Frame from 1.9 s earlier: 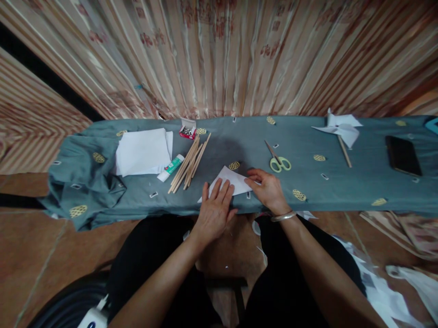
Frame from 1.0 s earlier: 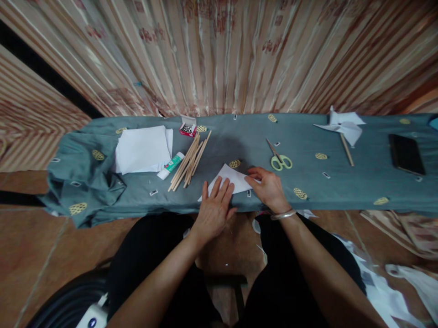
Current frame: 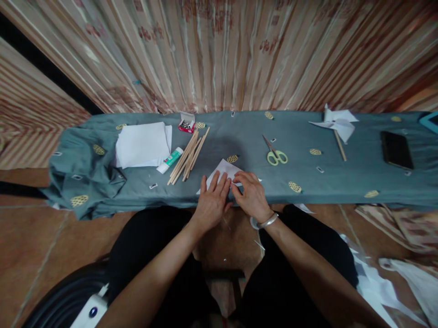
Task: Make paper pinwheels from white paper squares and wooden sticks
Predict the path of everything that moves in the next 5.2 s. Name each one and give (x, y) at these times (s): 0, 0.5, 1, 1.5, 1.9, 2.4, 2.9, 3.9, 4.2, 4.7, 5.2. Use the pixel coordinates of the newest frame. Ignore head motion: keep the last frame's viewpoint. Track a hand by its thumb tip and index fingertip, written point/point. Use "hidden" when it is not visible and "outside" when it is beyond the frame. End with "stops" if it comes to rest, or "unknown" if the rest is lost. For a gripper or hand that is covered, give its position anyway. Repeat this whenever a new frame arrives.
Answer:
white paper square: (224, 174) (224, 177) (225, 180) (225, 180) (224, 180) (221, 173) (221, 176) (216, 143) (204, 133) (183, 126) (197, 135)
green-handled scissors: (273, 153) (273, 153) (273, 153) (273, 153) (273, 153) (273, 153) (273, 153) (270, 158) (264, 157) (238, 181) (231, 184)
left hand: (230, 201)/(230, 180) (214, 205)/(217, 183) (203, 209)/(206, 187) (197, 211)/(199, 189) (197, 201)/(201, 188) (201, 198)/(202, 186) (207, 187)/(205, 192) (197, 151)/(199, 154) (186, 145)/(188, 147) (169, 141)/(172, 149) (180, 147)/(182, 154)
right hand: (233, 183)/(230, 184) (234, 185)/(232, 187) (257, 182)/(253, 183) (265, 176)/(260, 173) (240, 184)/(240, 171) (245, 179)/(247, 177) (245, 178)/(248, 175) (269, 163)/(271, 159) (264, 167)/(262, 162) (242, 183)/(227, 179) (230, 193)/(221, 182)

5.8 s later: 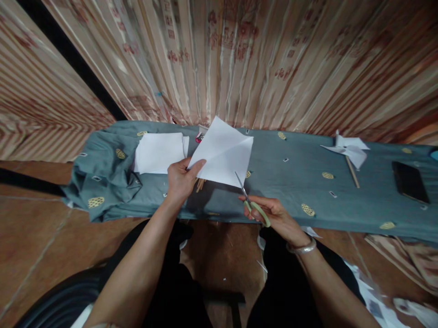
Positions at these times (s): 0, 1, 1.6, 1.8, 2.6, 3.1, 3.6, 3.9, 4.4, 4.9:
white paper square: (223, 153) (228, 159) (230, 162) (231, 163) (234, 166) (235, 167) (235, 167) (218, 152) (249, 198) (254, 189)
green-handled scissors: (249, 202) (248, 201) (249, 201) (250, 201) (250, 200) (251, 201) (250, 200) (260, 201) (281, 179) (291, 179)
left hand: (206, 162)/(204, 167) (210, 165)/(203, 176) (211, 167)/(206, 177) (213, 168)/(208, 177) (215, 171)/(212, 179) (216, 172)/(212, 180) (216, 172)/(213, 179) (205, 163)/(203, 168) (233, 193)/(224, 199) (218, 169)/(217, 173)
right hand: (248, 213)/(239, 199) (247, 213)/(238, 202) (245, 213)/(241, 199) (245, 212)/(243, 199) (245, 210)/(246, 202) (245, 209)/(245, 203) (244, 209)/(244, 203) (259, 211)/(252, 204) (268, 192)/(270, 178) (274, 190)/(277, 181)

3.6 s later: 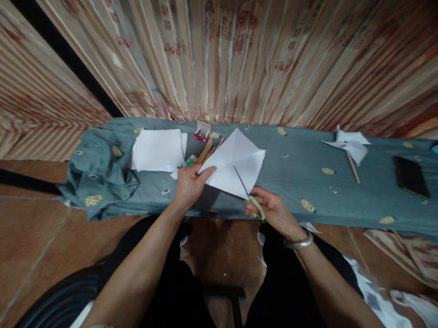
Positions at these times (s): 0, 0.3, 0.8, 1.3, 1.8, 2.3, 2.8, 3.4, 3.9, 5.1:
white paper square: (233, 163) (216, 148) (248, 195) (253, 185) (247, 166) (235, 164) (211, 144) (223, 151) (226, 153) (226, 154)
green-handled scissors: (249, 197) (259, 197) (279, 175) (290, 174) (276, 168) (265, 169) (258, 183) (247, 201) stops
left hand: (215, 169)/(212, 176) (203, 159)/(201, 165) (232, 189)/(223, 196) (216, 165)/(215, 170) (247, 185)/(242, 173) (225, 165)/(221, 159) (198, 146)/(194, 141) (208, 153)/(207, 148) (210, 155)/(208, 149) (211, 157)/(213, 151)
right hand: (243, 206)/(243, 200) (258, 207)/(251, 201) (268, 188)/(270, 174) (273, 186)/(276, 176) (261, 175)/(267, 166) (251, 176)/(256, 166) unknown

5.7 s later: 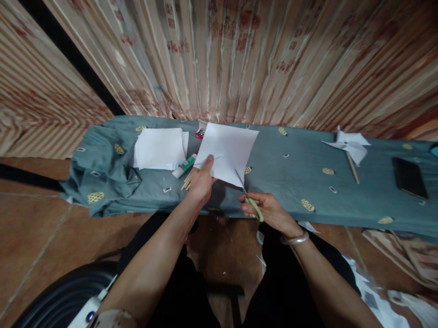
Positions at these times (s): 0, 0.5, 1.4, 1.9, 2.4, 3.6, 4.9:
white paper square: (227, 153) (229, 155) (234, 158) (236, 161) (236, 160) (238, 161) (228, 155)
left hand: (212, 156)/(213, 150) (216, 158)/(217, 154) (217, 160)/(218, 156) (220, 162)/(219, 157) (220, 161)/(219, 156) (222, 161)/(220, 160) (213, 155)/(212, 153)

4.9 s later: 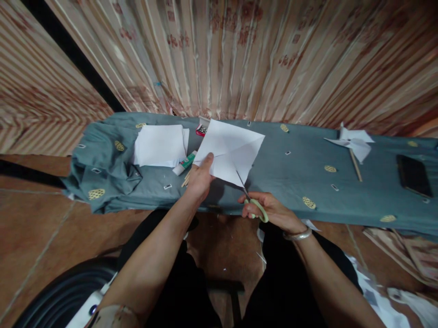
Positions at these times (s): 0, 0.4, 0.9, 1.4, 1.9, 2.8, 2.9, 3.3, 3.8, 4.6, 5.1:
white paper square: (229, 152) (233, 164) (245, 180) (255, 144) (229, 144) (220, 141) (221, 142) (223, 144) (223, 144) stops
green-handled scissors: (249, 199) (295, 173) (283, 173) (295, 160) (264, 166) (246, 189) stops
left hand: (214, 152)/(213, 150) (219, 159)/(218, 156) (232, 167)/(231, 167) (246, 167)/(246, 166) (222, 149)/(218, 143) (212, 147)/(209, 140) stops
right hand: (244, 208)/(240, 205) (285, 176)/(277, 175) (267, 182)/(267, 173) (277, 157)/(279, 156) (253, 165)/(250, 168) (240, 195)/(235, 197) (240, 194)/(235, 197) (240, 196)/(235, 198) (239, 196)/(235, 198) (238, 199)/(235, 198) (237, 199)/(234, 198)

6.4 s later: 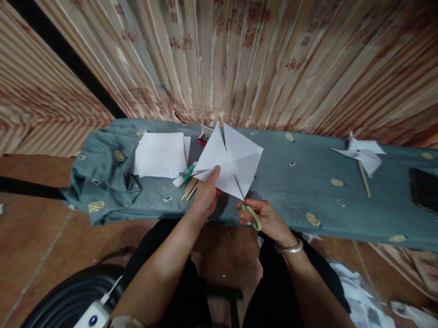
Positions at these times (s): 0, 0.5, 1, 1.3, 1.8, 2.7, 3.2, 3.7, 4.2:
white paper square: (229, 162) (231, 164) (231, 164) (233, 165) (233, 166) (227, 161) (237, 188) (251, 190) (242, 181)
green-handled scissors: (246, 204) (247, 203) (246, 202) (247, 203) (247, 202) (245, 207) (300, 183) (289, 184) (277, 181)
left hand: (220, 166)/(217, 160) (223, 167)/(218, 161) (222, 168)/(219, 161) (226, 169)/(221, 163) (224, 169)/(220, 163) (218, 165)/(215, 160) (227, 183)/(222, 173) (225, 172)/(237, 176) (235, 177)/(230, 168)
right hand: (236, 215)/(236, 212) (236, 214)/(235, 209) (236, 214)/(234, 210) (236, 214)/(235, 210) (234, 213)/(235, 211) (241, 217)/(237, 214) (278, 191)/(280, 180) (269, 190)/(269, 184) (259, 185)/(261, 182)

